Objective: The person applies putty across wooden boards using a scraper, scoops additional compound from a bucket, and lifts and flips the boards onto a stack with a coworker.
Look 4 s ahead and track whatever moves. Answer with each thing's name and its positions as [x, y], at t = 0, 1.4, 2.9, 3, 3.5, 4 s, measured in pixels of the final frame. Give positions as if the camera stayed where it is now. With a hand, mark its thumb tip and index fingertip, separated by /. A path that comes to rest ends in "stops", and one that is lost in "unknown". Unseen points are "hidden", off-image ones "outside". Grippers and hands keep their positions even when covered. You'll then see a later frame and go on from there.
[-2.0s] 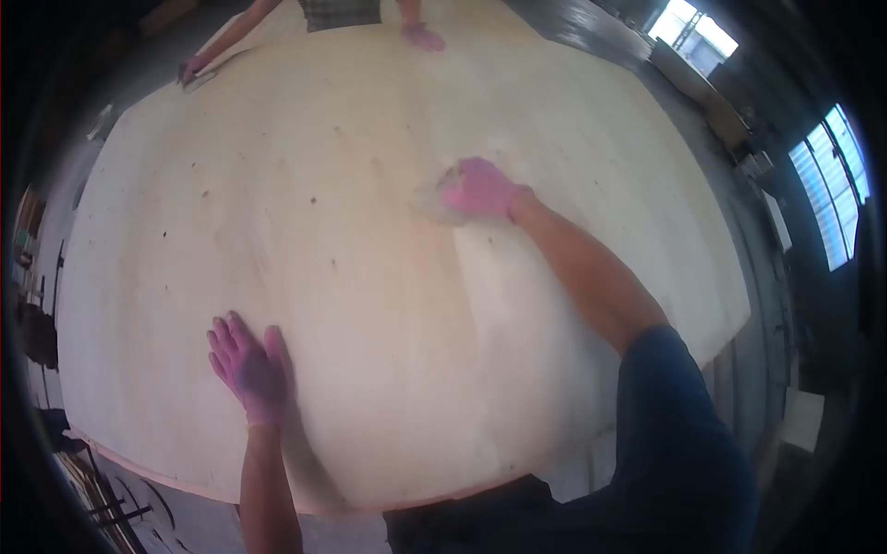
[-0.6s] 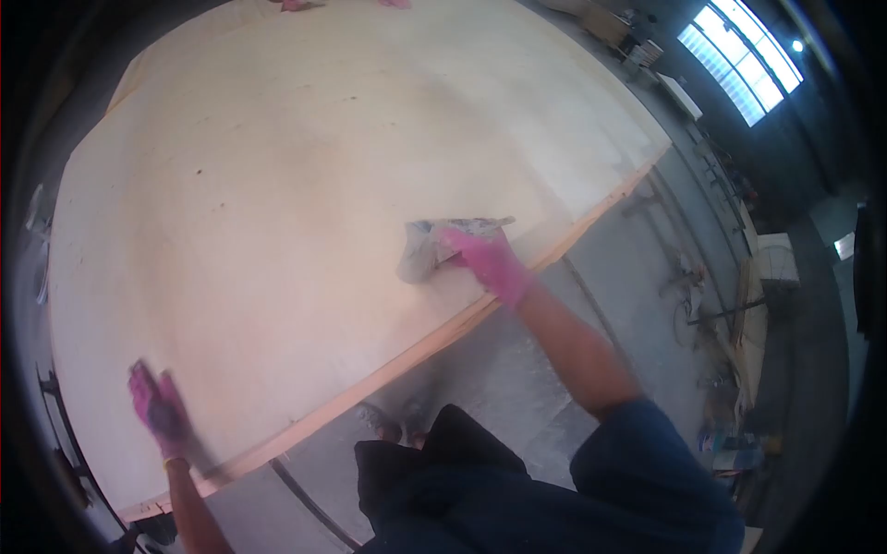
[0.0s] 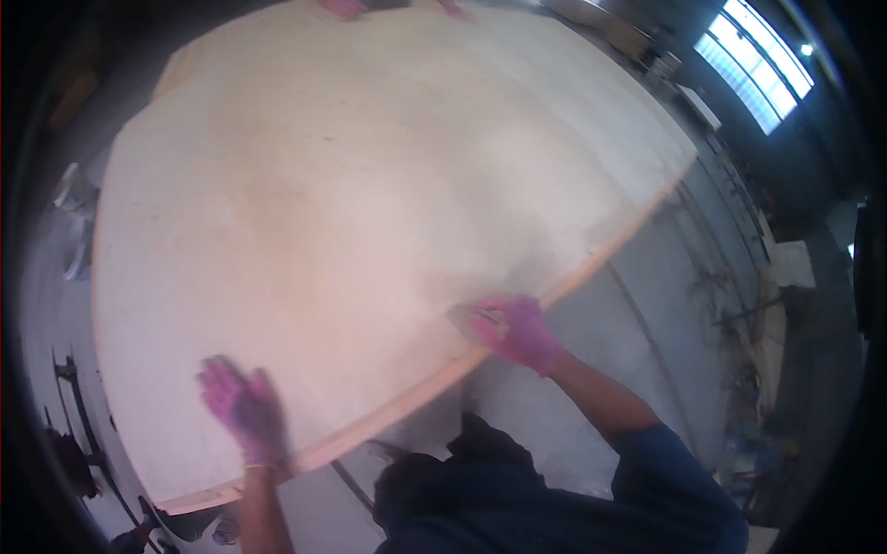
putty scraper: [475, 320] [278, 281] [150, 482] [119, 467] [53, 310] [91, 125]
left hand: [254, 376]/[216, 359] [123, 409]/[105, 392] [123, 444]/[108, 416] [110, 446]/[99, 420] [58, 294]/[59, 281] [60, 224]/[62, 228]
right hand: [473, 323]/[475, 307] [269, 264]/[271, 247] [151, 488]/[149, 478] [118, 468]/[119, 458] [49, 316]/[57, 309] [91, 122]/[92, 124]

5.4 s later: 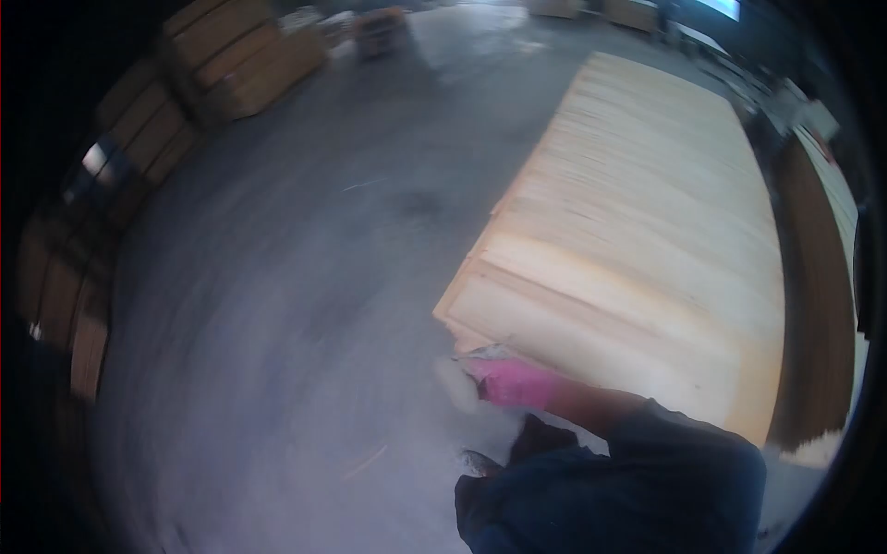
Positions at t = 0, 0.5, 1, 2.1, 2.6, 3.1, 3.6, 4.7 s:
putty scraper: [468, 371] [444, 287] [513, 425] [658, 394] [596, 368] [638, 313] [661, 296] [706, 194]
left hand: [439, 533]/[437, 530] [319, 373]/[321, 367] [396, 301]/[400, 296] [667, 298]/[682, 283] [646, 228]/[659, 221] [654, 213]/[667, 207] [662, 189]/[671, 177] [658, 143]/[664, 134]
right hand: [466, 382]/[453, 369] [446, 285]/[439, 280] [518, 428]/[524, 415] [648, 400]/[657, 397] [588, 372]/[602, 371] [640, 309]/[642, 317] [666, 295]/[665, 303] [709, 192]/[707, 198]

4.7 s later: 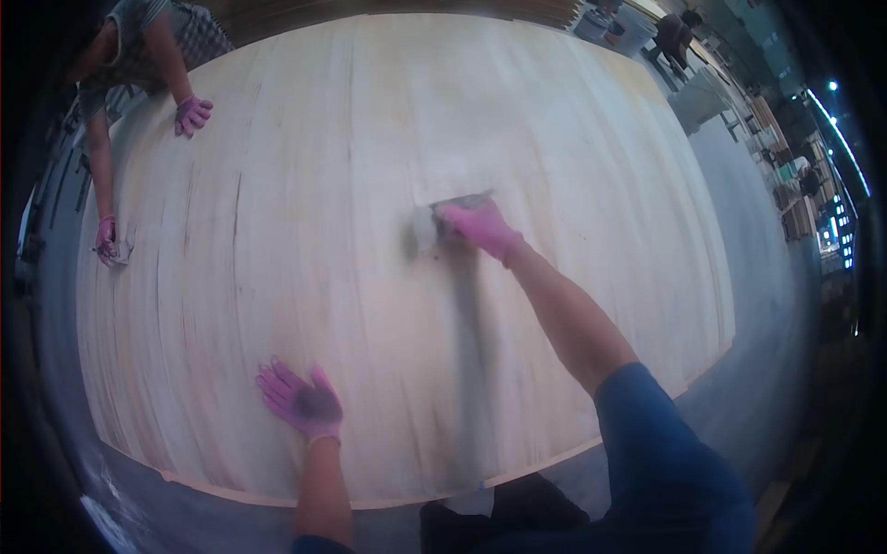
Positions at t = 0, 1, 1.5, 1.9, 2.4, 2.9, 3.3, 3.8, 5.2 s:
putty scraper: [443, 217] [482, 507] [517, 481] [561, 450] [411, 519] [308, 490] [230, 505] [132, 322] [155, 482]
left hand: [311, 368]/[270, 360] [250, 460]/[225, 446] [251, 462]/[226, 448] [248, 458]/[226, 445] [254, 461]/[226, 449] [145, 434]/[130, 421] [141, 435]/[125, 422] [107, 388]/[93, 377] [98, 416]/[89, 405]
right hand: [443, 211]/[444, 214] [492, 513]/[480, 502] [524, 480]/[517, 469] [569, 457]/[570, 444] [415, 522]/[414, 511] [307, 494]/[318, 487] [232, 509]/[230, 501] [127, 318]/[132, 313] [161, 492]/[152, 479]

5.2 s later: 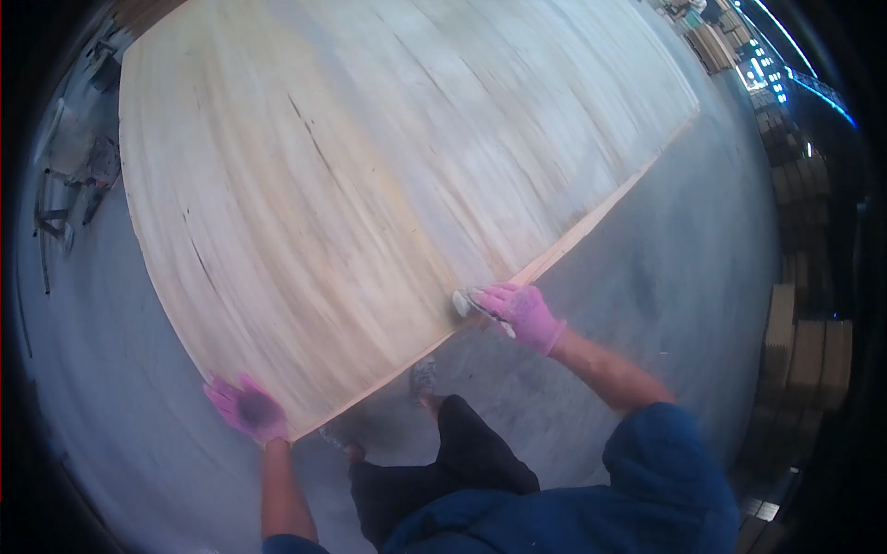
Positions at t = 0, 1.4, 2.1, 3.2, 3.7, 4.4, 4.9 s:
putty scraper: [474, 302] [269, 427] [278, 230] [119, 121] outside outside hidden
left hand: [239, 378]/[210, 376] [205, 484]/[205, 467] [83, 350]/[92, 340] [64, 276]/[67, 285] [87, 97]/[91, 102] [135, 26]/[137, 32] outside/[175, 3]
right hand: [488, 313]/[472, 293] [268, 432]/[265, 419] [277, 218]/[286, 212] [118, 113]/[128, 114] outside outside unknown

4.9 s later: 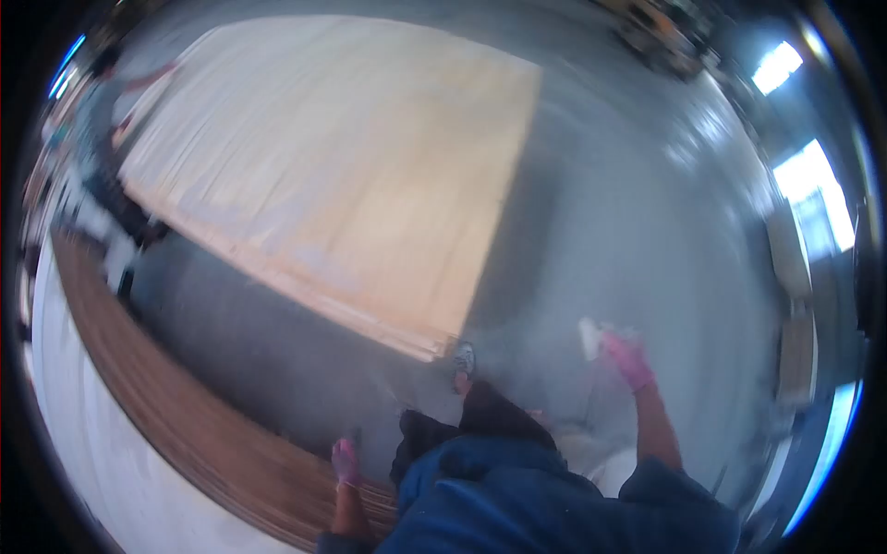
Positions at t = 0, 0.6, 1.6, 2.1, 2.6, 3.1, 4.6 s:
large streaked wooden board: [340, 152] [340, 152] [340, 152] [318, 134] [284, 132] [281, 120] [261, 173]
left hand: [340, 440]/[346, 437] [390, 364]/[393, 365] [442, 299]/[442, 311] [397, 340]/[400, 342] [343, 408]/[349, 403] [369, 347]/[375, 341] [309, 461]/[319, 452]
right hand: [605, 337]/[599, 331] [613, 482]/[611, 479] [456, 110]/[463, 100] [457, 260]/[457, 265] [439, 261]/[431, 265] [446, 244]/[428, 255] [486, 221]/[467, 225]

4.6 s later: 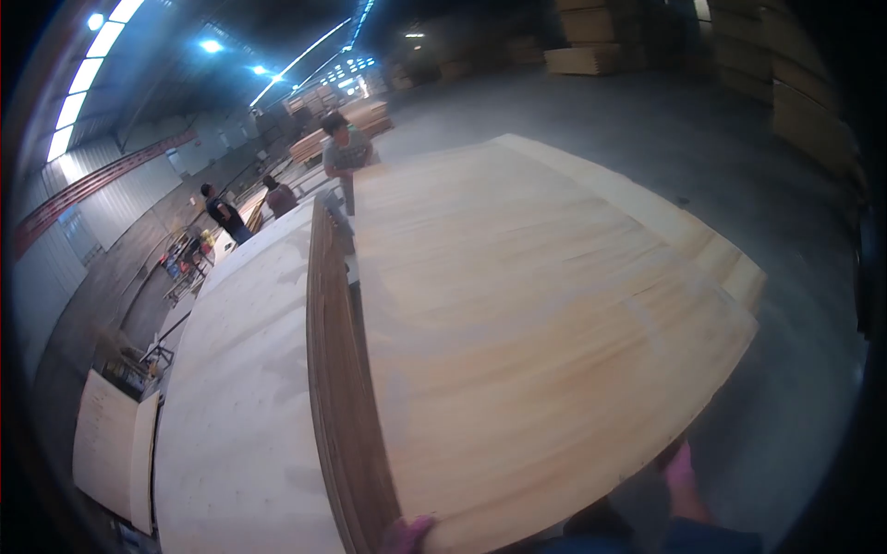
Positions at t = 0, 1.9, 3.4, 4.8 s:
large streaked wooden board: [534, 305] [227, 541] stops
left hand: [428, 519]/[437, 519] outside outside outside
right hand: [683, 428]/[667, 426] [314, 529]/[310, 507] unknown

